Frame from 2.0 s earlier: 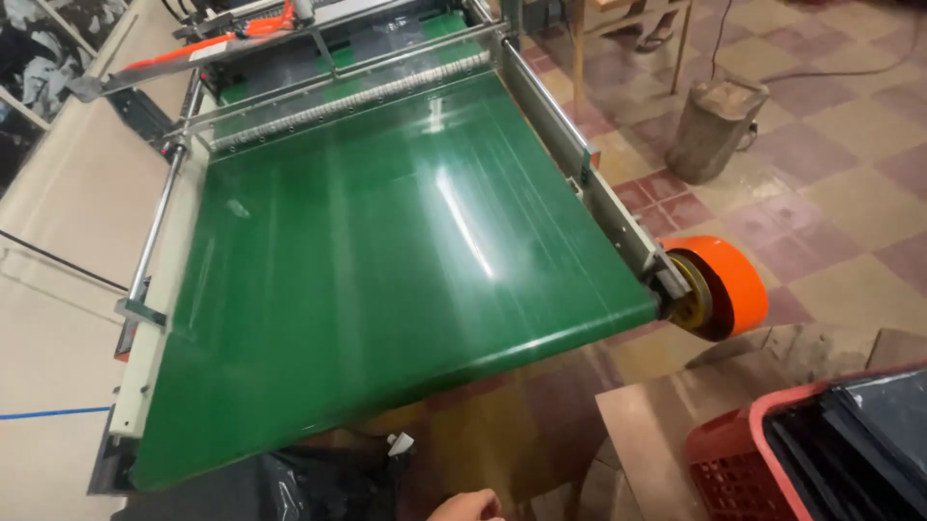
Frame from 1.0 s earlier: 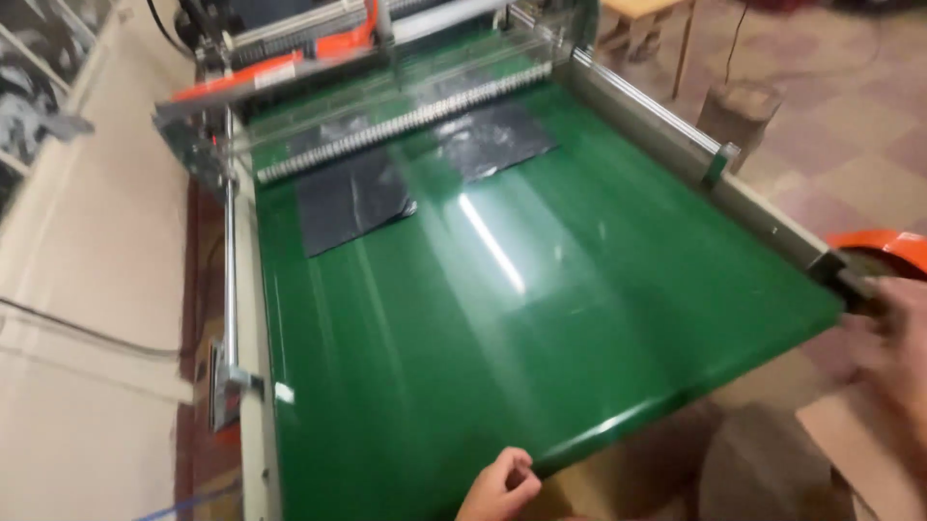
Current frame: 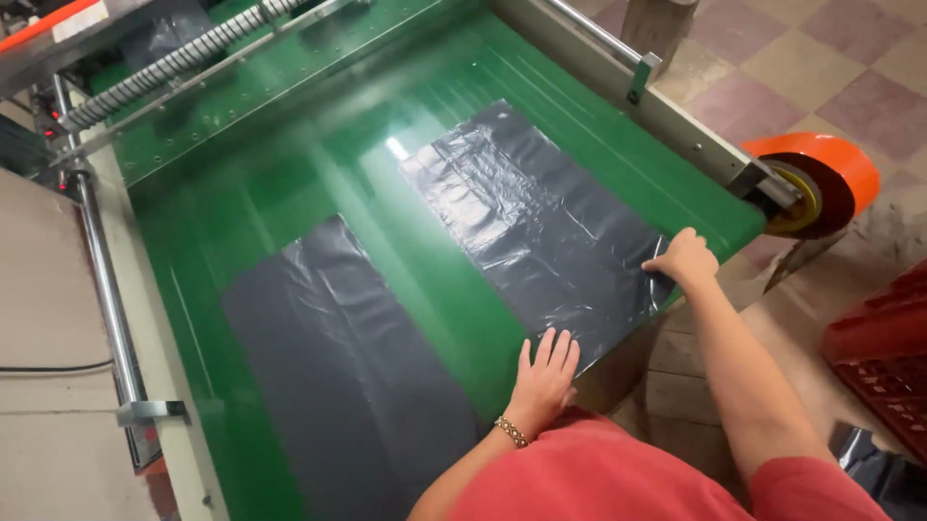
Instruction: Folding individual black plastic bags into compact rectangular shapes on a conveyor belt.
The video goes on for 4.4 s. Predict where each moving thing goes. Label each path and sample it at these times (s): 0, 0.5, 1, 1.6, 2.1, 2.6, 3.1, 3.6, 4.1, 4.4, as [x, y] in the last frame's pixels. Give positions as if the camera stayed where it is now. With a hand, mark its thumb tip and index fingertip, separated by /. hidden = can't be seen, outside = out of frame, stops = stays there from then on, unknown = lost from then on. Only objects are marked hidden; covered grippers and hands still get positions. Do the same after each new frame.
black plastic bag: [539, 239] [549, 228] [537, 255] [532, 245] [521, 247] [530, 272] [551, 266] [548, 250] [557, 265] [570, 254]
left hand: [571, 388]/[575, 344] [581, 352]/[570, 351] [471, 254]/[465, 259] [451, 227]/[430, 224] [447, 252]/[481, 252] [462, 305]/[455, 301] [541, 279]/[518, 249] [517, 318]/[512, 311] [512, 256]/[517, 275] [534, 268]/[519, 269]
right hand: [640, 265]/[684, 245] [668, 237]/[663, 213] [592, 207]/[602, 195] [537, 194]/[527, 158] [527, 188]/[524, 174] [602, 262]/[591, 254] [516, 281]/[512, 245] [541, 307]/[525, 269] [582, 291]/[571, 293] [603, 272]/[600, 270]

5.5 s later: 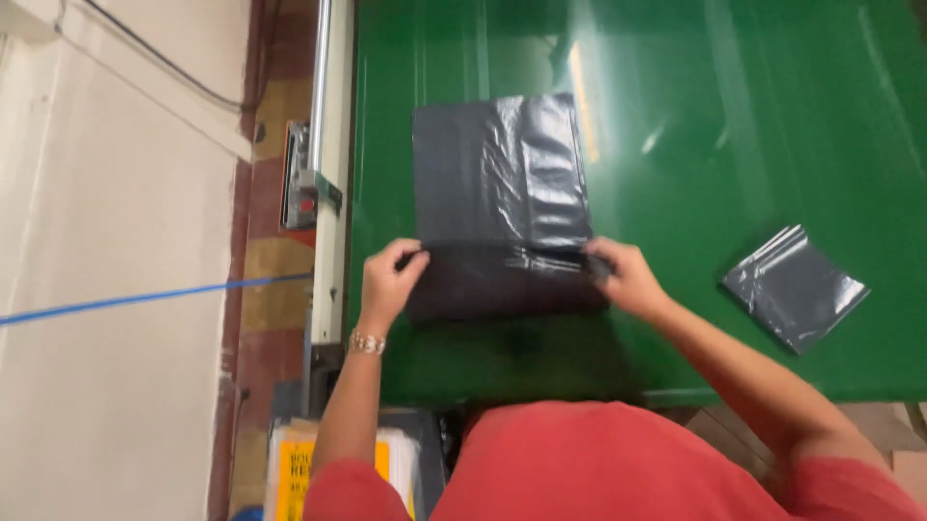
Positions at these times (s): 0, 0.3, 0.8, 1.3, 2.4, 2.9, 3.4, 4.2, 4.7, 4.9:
black plastic bag: [503, 214] [498, 174] [502, 167] [483, 169] [496, 214] [537, 260] [560, 252] [791, 299] [884, 302] [876, 302]
left hand: [427, 257]/[422, 251] [431, 122]/[428, 122] [440, 118]/[429, 109] [410, 150]/[464, 164] [455, 268]/[436, 221] [512, 287]/[509, 290] [517, 231]/[496, 236] [679, 264]/[664, 253] [790, 255]/[763, 254] [783, 254]/[760, 253]
right hand: [591, 278]/[581, 255] [564, 127]/[567, 121] [551, 132]/[567, 95] [549, 135]/[552, 122] [548, 209]/[567, 170] [510, 315]/[499, 302] [557, 281]/[556, 274] [716, 301]/[744, 288] [822, 315]/[890, 302] [815, 311]/[882, 299]

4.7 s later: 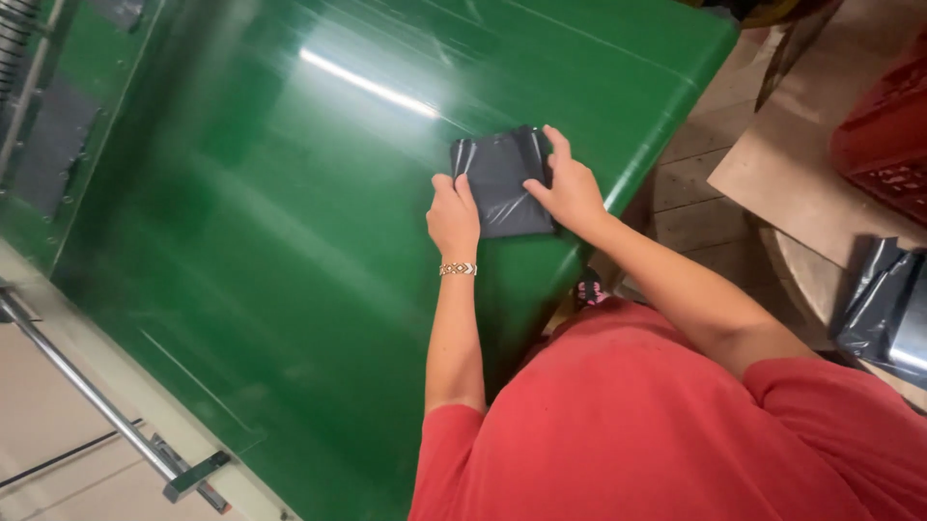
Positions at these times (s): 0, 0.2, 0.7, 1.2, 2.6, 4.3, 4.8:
black plastic bag: [503, 182] [502, 185] [500, 193] [624, 286] outside hidden hidden
left hand: [463, 176]/[455, 189] [462, 178]/[453, 190] [482, 183]/[450, 189] [591, 273]/[591, 282] [689, 290]/[676, 291] unknown
right hand: [527, 187]/[549, 131] [525, 186]/[546, 130] [518, 197]/[545, 145] [643, 288]/[630, 211] outside outside unknown

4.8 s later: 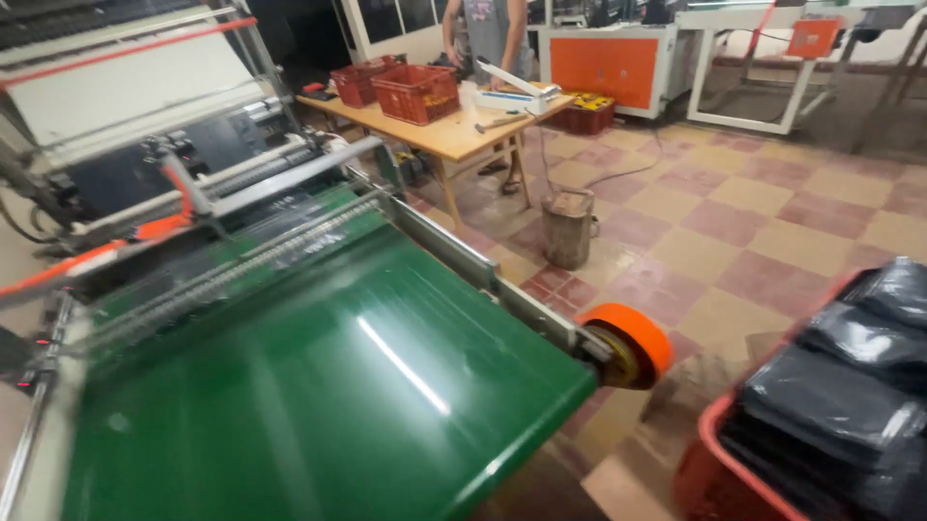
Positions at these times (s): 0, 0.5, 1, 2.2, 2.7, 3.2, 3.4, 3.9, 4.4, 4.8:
black plastic bag: [307, 232] [307, 232] [307, 232] [402, 385] [399, 385] [378, 395] [377, 400] [398, 407] [396, 405] [386, 429]

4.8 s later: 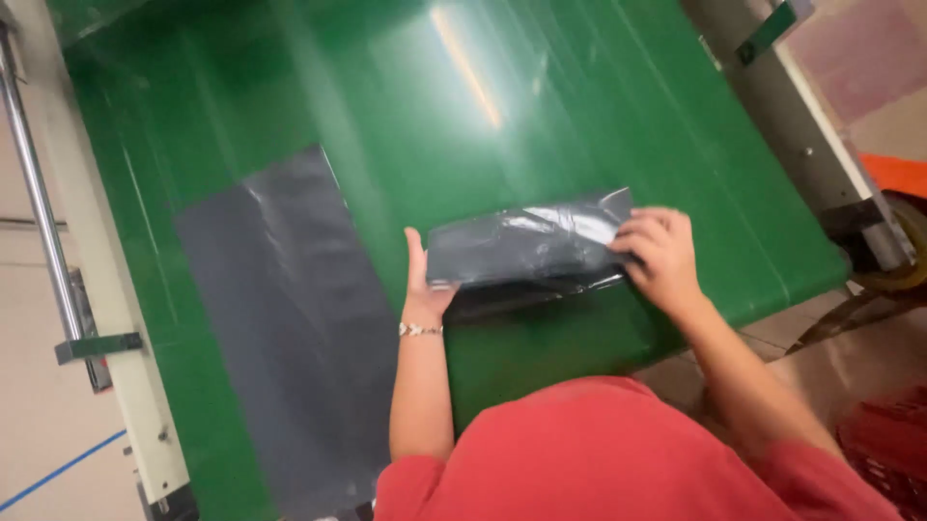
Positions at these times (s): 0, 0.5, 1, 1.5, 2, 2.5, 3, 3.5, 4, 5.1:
black plastic bag: [529, 249] [543, 250] [548, 245] [555, 290] [571, 261] [560, 258] stops
black plastic bag: [287, 330] [287, 330] [287, 330] [287, 330] [287, 330] [318, 323] [314, 284] [326, 227] [338, 227] [320, 257]
left hand: [417, 224]/[461, 220] [513, 251]/[493, 217] [502, 307]/[476, 260] [546, 302]/[545, 319] [529, 262]/[508, 265] [409, 451]/[397, 427] [277, 467]/[273, 451] [179, 237]/[177, 245] [196, 219]/[170, 218] [228, 278]/[194, 266]
right hand: [617, 243]/[612, 240] [561, 277]/[564, 229] [594, 219]/[620, 167] [563, 340]/[551, 325] [602, 271]/[599, 261] [449, 442]/[406, 433] [398, 405]/[386, 396] [292, 169]/[302, 159] [313, 157]/[317, 122] [293, 297]/[284, 266]

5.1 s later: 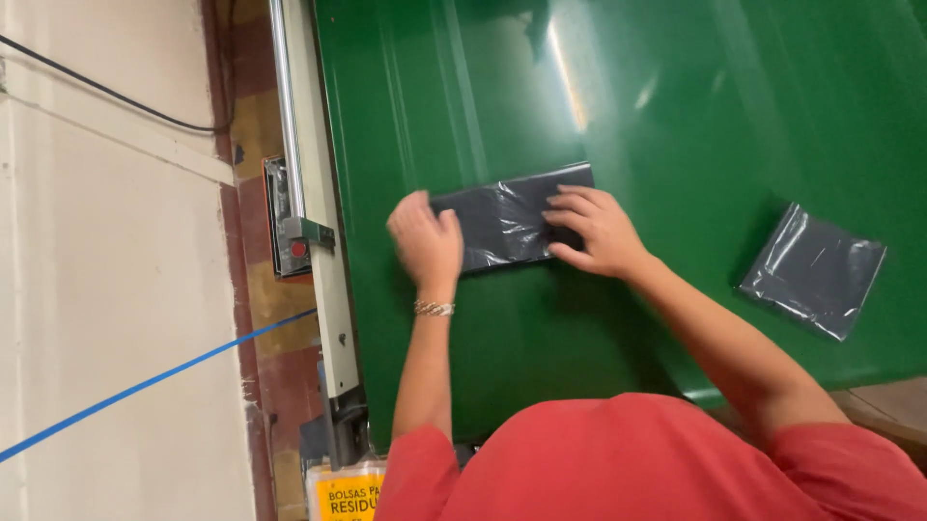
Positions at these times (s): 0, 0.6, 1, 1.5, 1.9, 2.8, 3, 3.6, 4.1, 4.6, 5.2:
black plastic bag: [507, 220] [502, 230] [547, 268] [547, 240] [620, 246] [796, 267] [799, 278] [883, 463] outside outside outside
left hand: [454, 215]/[430, 195] [467, 285]/[454, 255] [530, 303]/[524, 312] [521, 226]/[502, 232] [614, 260]/[595, 253] [795, 248]/[766, 229] [803, 255]/[779, 236] [877, 420]/[914, 418] outside outside outside
right hand: [546, 247]/[543, 214] [546, 226]/[558, 173] [531, 329]/[519, 314] [569, 253]/[564, 260] [656, 272]/[664, 253] [841, 271]/[897, 233] [844, 281]/[907, 235] [902, 454]/[882, 417] outside outside outside

